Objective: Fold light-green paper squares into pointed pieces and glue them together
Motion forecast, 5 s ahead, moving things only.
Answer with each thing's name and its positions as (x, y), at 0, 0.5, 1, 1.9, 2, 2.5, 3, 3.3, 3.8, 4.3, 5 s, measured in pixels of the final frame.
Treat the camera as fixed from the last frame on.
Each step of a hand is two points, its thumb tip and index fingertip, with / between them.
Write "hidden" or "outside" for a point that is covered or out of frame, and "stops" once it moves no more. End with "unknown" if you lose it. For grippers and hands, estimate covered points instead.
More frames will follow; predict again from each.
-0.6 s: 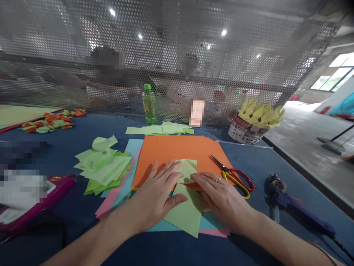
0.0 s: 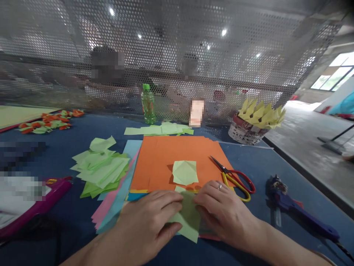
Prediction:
light-green paper square: (186, 214) (186, 214) (185, 214) (184, 214) (184, 214) (183, 212) (181, 212) (180, 212) (186, 208) (186, 204) (186, 202)
left hand: (177, 222)/(185, 206) (177, 225)/(186, 198) (177, 230)/(186, 200) (179, 231)/(188, 198) (178, 231)/(187, 196) (174, 214)/(179, 186) (174, 201)/(176, 191) (174, 203)/(177, 192) (182, 238)/(188, 212) (175, 216)/(181, 223) (177, 216)/(181, 212)
right hand: (200, 206)/(194, 207) (192, 257)/(184, 207) (196, 217)/(187, 200) (205, 218)/(192, 192) (206, 216)/(193, 191) (205, 218)/(191, 190) (211, 211)/(192, 196) (197, 216)/(190, 217) (196, 215)/(192, 219) (197, 217)/(195, 223) (196, 204)/(199, 210)

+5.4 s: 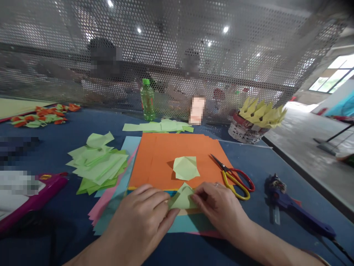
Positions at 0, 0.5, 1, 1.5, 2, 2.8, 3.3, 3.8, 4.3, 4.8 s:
light-green paper square: (185, 199) (184, 200) (184, 199) (186, 202) (188, 204) (186, 208) (186, 203) stops
left hand: (177, 205)/(174, 210) (193, 243)/(196, 232) (195, 256)/(197, 235) (181, 227)/(179, 231) (171, 215)/(182, 216) (165, 208)/(181, 208) (173, 210)/(176, 219) (174, 208)/(175, 218) (173, 206)/(174, 215) (167, 202)/(175, 191)
right hand: (194, 195)/(197, 201) (193, 193)/(195, 197) (193, 193)/(195, 198) (198, 214)/(197, 215) (202, 206)/(201, 219) (203, 212)/(199, 220) (197, 217)/(201, 214) (196, 211)/(202, 217) (196, 207)/(208, 219) (196, 202)/(207, 211)

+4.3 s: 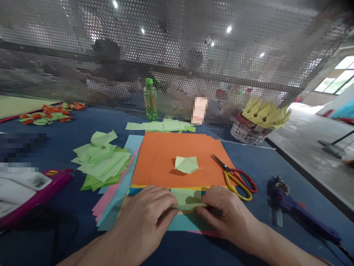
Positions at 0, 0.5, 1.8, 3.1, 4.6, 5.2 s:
left hand: (175, 204)/(176, 213) (169, 201)/(176, 190) (193, 235)/(191, 207) (192, 232)/(193, 208) (194, 237)/(193, 220) (194, 238)/(193, 221)
right hand: (197, 206)/(209, 218) (197, 201)/(209, 211) (197, 198)/(206, 206) stops

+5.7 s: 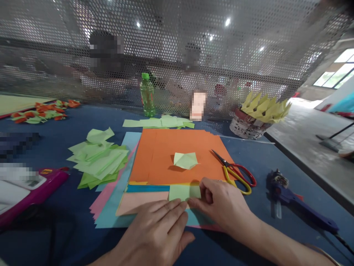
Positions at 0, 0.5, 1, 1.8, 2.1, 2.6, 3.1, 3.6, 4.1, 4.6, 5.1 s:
left hand: (192, 226)/(192, 215) (186, 219)/(180, 213) (183, 217)/(176, 217) (183, 214)/(178, 215) (176, 207)/(180, 208) (165, 204)/(179, 210) (174, 208)/(184, 203) (174, 214)/(186, 209) (174, 220)/(181, 218) (184, 218)/(187, 207) (186, 219)/(186, 209)
right hand: (192, 199)/(206, 200) (198, 201)/(206, 199) (207, 202)/(206, 199) (210, 205)/(205, 203) (217, 206)/(206, 206) (204, 201)/(194, 204) (200, 209)/(204, 217) (195, 208)/(197, 209) (195, 201)/(199, 206) stops

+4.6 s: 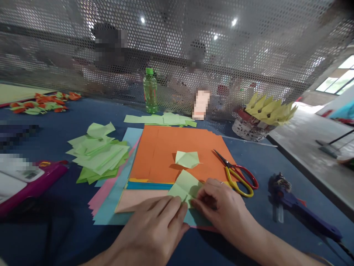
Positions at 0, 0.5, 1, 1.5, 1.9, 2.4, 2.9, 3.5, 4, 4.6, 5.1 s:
light-green paper square: (185, 190) (185, 189) (185, 189) (185, 190) (186, 191) (189, 190) (190, 198) (190, 196) stops
left hand: (186, 219)/(188, 207) (188, 220)/(187, 209) (187, 221)/(187, 208) (188, 223)/(186, 212) (189, 227)/(184, 215) (189, 221)/(188, 214) (192, 226)/(191, 215) (194, 232)/(195, 218) (194, 237)/(194, 220) (200, 249)/(202, 211) (198, 259)/(198, 218)
right hand: (196, 200)/(201, 206) (196, 200)/(202, 205) (197, 200)/(202, 205) (203, 201)/(205, 196) (206, 199)/(207, 195) (215, 188)/(199, 188) (205, 209)/(206, 218) (199, 206)/(203, 206) (197, 200)/(202, 202) (196, 201)/(202, 203) (200, 197)/(205, 191)

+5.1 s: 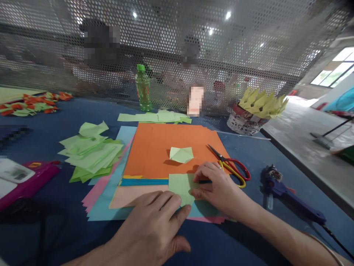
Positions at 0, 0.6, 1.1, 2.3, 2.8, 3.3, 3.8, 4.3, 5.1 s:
light-green paper square: (182, 188) (184, 188) (187, 177) (185, 185) (184, 185) (184, 184) (184, 184) (186, 186) (189, 192)
left hand: (191, 247)/(191, 210) (189, 235)/(190, 209) (194, 233)/(195, 206) (191, 227)/(188, 208) (190, 227)/(187, 208) (193, 228)/(191, 202) (191, 233)/(190, 203) (192, 230)/(189, 206) (189, 221)/(188, 210)
right hand: (194, 190)/(199, 185) (191, 181)/(184, 169) (206, 178)/(195, 180) (193, 196)/(196, 196) (190, 191)/(196, 193) (190, 190)/(196, 193) (191, 190)/(196, 192) (199, 185)/(200, 177) (212, 191)/(201, 196)

